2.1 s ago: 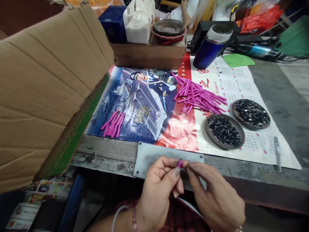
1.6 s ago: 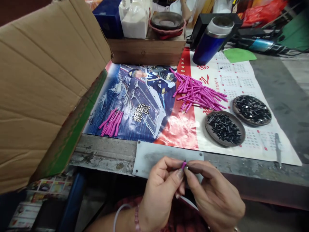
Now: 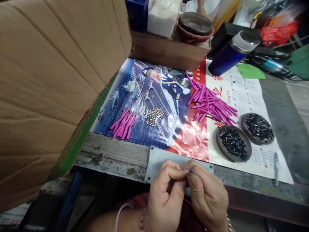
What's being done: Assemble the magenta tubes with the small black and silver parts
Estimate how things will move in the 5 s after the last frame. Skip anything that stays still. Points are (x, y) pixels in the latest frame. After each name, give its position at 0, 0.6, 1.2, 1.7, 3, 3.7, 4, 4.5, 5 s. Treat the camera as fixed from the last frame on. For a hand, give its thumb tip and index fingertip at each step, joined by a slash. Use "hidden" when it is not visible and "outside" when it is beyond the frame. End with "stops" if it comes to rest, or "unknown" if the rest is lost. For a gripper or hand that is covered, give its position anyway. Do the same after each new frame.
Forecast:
magenta tube: (188, 173) (169, 155) hidden hidden hidden hidden hidden (201, 198) (199, 195)
left hand: (182, 177)/(189, 181) (164, 159)/(169, 162) (190, 180)/(195, 187) (196, 190)/(205, 194) (201, 203)/(211, 196) (198, 204)/(207, 194) (197, 208)/(204, 195) (190, 202)/(201, 194) (188, 196)/(199, 193)
right hand: (189, 172)/(184, 185) (171, 159)/(166, 161) (198, 173)/(192, 181) (203, 184)/(198, 193) (214, 191)/(217, 203) (207, 189)/(214, 205) (206, 190)/(211, 204) (203, 189)/(207, 204) (205, 187)/(203, 201)

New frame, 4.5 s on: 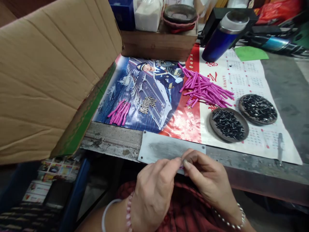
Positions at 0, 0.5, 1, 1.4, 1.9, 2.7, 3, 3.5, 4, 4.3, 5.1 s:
magenta tube: (182, 166) (180, 165) (181, 164) (159, 152) (166, 154) (179, 158) (177, 160) (178, 161) hidden hidden (181, 165)
left hand: (172, 170)/(178, 160) (171, 166)/(180, 162) (176, 168)/(182, 170) (151, 156)/(162, 154) (166, 147)/(174, 151) (168, 162)/(178, 167) (170, 166)/(177, 171) (174, 166)/(181, 164) (178, 164)/(185, 164) (179, 165)/(184, 165) (177, 168)/(181, 171)
right hand: (184, 160)/(189, 172) (186, 157)/(186, 171) (184, 160)/(185, 182) (230, 152)/(217, 165) (218, 162)/(215, 167) (183, 165)/(179, 162) (181, 161)/(176, 161) (180, 161)/(180, 166) (184, 156)/(183, 169) (184, 157)/(184, 167) (183, 153)/(185, 155)

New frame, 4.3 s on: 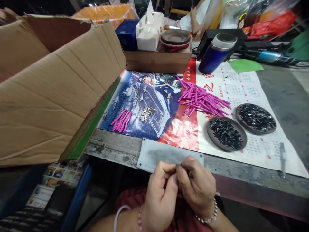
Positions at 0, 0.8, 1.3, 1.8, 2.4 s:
magenta tube: hidden (176, 173) (173, 167) (175, 168) (176, 170)
left hand: (175, 172)/(180, 173) (173, 175)/(177, 179) (167, 175)/(172, 173) (169, 176)/(175, 176) (168, 176)/(174, 173)
right hand: (179, 165)/(179, 175) (179, 161)/(180, 163) (174, 169)/(171, 172) (175, 169)/(172, 173) (186, 164)/(180, 172)

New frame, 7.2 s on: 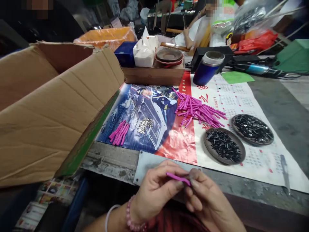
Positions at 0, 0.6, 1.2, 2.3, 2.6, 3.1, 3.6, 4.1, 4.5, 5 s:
magenta tube: (178, 179) (169, 183) (171, 188) (177, 174) (177, 180) (179, 185) (184, 193) (180, 197) (181, 197) hidden
left hand: (184, 183)/(187, 175) (175, 178)/(176, 175) (175, 181)/(183, 185) (190, 177)/(186, 185) (190, 186)/(185, 192) (186, 187)/(188, 197) (179, 195)/(183, 197) (176, 196)/(178, 198) (176, 196)/(177, 195) (172, 196)/(177, 191)
right hand: (190, 177)/(188, 180) (229, 165)/(225, 161) (212, 141)/(213, 147) (192, 176)/(193, 179) (192, 185)/(187, 171) (191, 193)/(186, 192) (192, 190)/(190, 194) (186, 201)/(179, 197) (185, 196)/(187, 206) (176, 189)/(186, 205)

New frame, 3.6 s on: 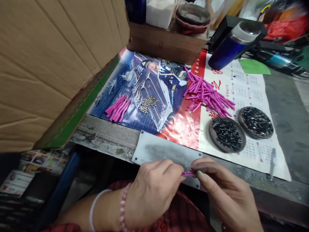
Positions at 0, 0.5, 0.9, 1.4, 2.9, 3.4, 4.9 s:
magenta tube: (187, 174) (183, 178) (184, 178) hidden (153, 162) (151, 160) (171, 159)
left hand: (183, 176)/(184, 178) (179, 177)/(179, 178) (179, 177)/(179, 176) (177, 177)/(179, 172) (148, 163)/(155, 164) (148, 159)/(154, 161) (170, 163)/(171, 162)
right hand: (197, 172)/(195, 176) (188, 182)/(183, 178) (189, 177)/(189, 186) (181, 170)/(189, 185) (155, 108)/(156, 111) (160, 117)/(161, 120) (177, 164)/(174, 164)

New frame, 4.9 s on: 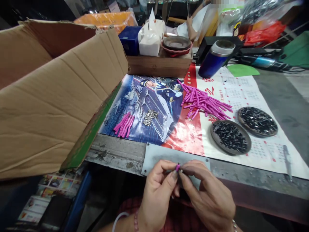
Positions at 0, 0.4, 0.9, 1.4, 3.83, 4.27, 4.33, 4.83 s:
magenta tube: (178, 168) (180, 167) (178, 167) (180, 166) (191, 180) (188, 179) (190, 178) (184, 173)
left hand: (177, 170)/(179, 170) (180, 172)/(182, 172) (177, 172)/(179, 172) (179, 170)/(180, 170) (190, 184)/(189, 182) (188, 181)/(187, 180) (188, 182)/(187, 180) (183, 176)/(184, 177)

